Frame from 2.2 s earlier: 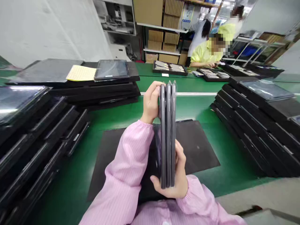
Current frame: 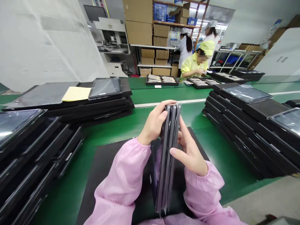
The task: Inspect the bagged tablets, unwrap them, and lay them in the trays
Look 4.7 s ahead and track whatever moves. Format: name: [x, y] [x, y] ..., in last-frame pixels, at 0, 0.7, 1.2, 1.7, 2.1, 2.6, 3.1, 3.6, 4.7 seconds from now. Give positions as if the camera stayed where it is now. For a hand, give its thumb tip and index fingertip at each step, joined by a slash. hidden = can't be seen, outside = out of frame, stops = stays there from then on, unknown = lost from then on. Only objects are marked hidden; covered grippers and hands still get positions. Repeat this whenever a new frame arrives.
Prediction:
gray tablet in clear wrap: [173, 157] [178, 152] [179, 152] [176, 154] [164, 149] [163, 148] [164, 150] [165, 155] [164, 162]
gray tablet in clear wrap: [168, 157] [174, 152] [175, 152] [172, 154] [160, 149] [159, 148] [159, 150] [160, 155] [159, 162]
gray tablet in clear wrap: [162, 157] [168, 152] [169, 152] [167, 153] [155, 149] [154, 149] [154, 150] [155, 156] [153, 163]
left hand: [168, 110]/[176, 104] [171, 113]/[173, 106] [172, 114]/[173, 107] [171, 115]/[174, 109] [160, 106]/[163, 103] [156, 104]/[160, 103] [157, 107]/[161, 103] [161, 111]/[165, 105] [161, 120]/[167, 108]
right hand: [167, 147]/[175, 112] [176, 134]/[171, 112] [173, 140]/[171, 112] [169, 152]/[173, 113] [165, 140]/[164, 113] [165, 140]/[161, 116] [166, 143]/[161, 117] [163, 151]/[166, 121] [168, 143]/[168, 119]

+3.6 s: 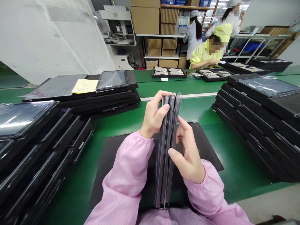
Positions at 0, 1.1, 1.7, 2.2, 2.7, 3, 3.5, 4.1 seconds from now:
gray tablet in clear wrap: [172, 151] [172, 158] [178, 165] [179, 171] [177, 171] [178, 173] [180, 177] [179, 178]
gray tablet in clear wrap: [167, 151] [166, 159] [172, 165] [173, 170] [171, 171] [172, 173] [173, 176] [172, 177]
gray tablet in clear wrap: [161, 151] [160, 159] [165, 165] [166, 170] [164, 171] [165, 172] [166, 176] [165, 177]
left hand: [169, 104]/[174, 98] [169, 114]/[176, 100] [172, 144]/[180, 105] [175, 145]/[180, 107] [169, 136]/[176, 106] [170, 131]/[178, 109] [180, 135]/[181, 114] [173, 134]/[179, 114]
right hand: [170, 147]/[174, 115] [176, 139]/[176, 113] [177, 137]/[173, 115] [176, 136]/[175, 118] [174, 145]/[176, 116] [176, 146]/[176, 120] [180, 147]/[179, 126] [185, 133]/[179, 128]

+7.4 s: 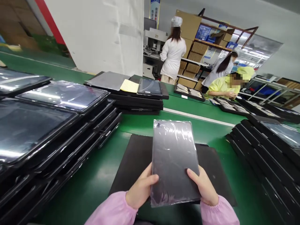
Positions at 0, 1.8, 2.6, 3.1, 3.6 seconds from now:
gray tablet in clear wrap: [174, 162] [164, 159] [186, 161] [218, 163] [210, 167]
left hand: [159, 168]/[166, 160] [159, 181]/[155, 170] [160, 171]/[151, 162] unknown
right hand: [185, 165]/[180, 163] [192, 174]/[191, 180] [214, 171]/[210, 169] [218, 183]/[215, 174] [201, 181]/[200, 172]

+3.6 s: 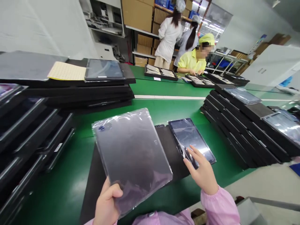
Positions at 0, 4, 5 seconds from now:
gray tablet in clear wrap: [132, 159] [135, 153] [141, 153]
left hand: [124, 191]/[122, 176] [122, 187]/[123, 173] [121, 170]/[128, 165]
right hand: [185, 157]/[184, 149] [160, 159]/[158, 150] [163, 162]/[167, 159]

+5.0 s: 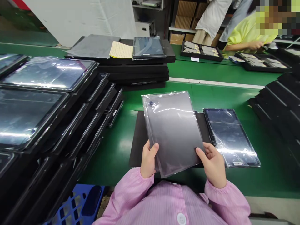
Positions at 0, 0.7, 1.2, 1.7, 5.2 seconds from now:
gray tablet in clear wrap: [174, 132] [230, 131] [192, 137] stops
gray tablet in clear wrap: hidden [145, 133] [149, 133] [153, 133] hidden
left hand: [159, 140]/[161, 139] [137, 142]/[133, 144] unknown
right hand: [194, 147]/[197, 145] [251, 153]/[256, 151] [178, 160]/[173, 151] [185, 139]/[183, 135] [132, 177]/[128, 178]

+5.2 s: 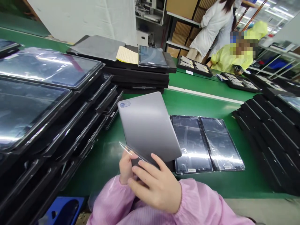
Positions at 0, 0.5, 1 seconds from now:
right hand: [135, 181]/[129, 183] [141, 160]/[134, 156] [178, 142]/[176, 129]

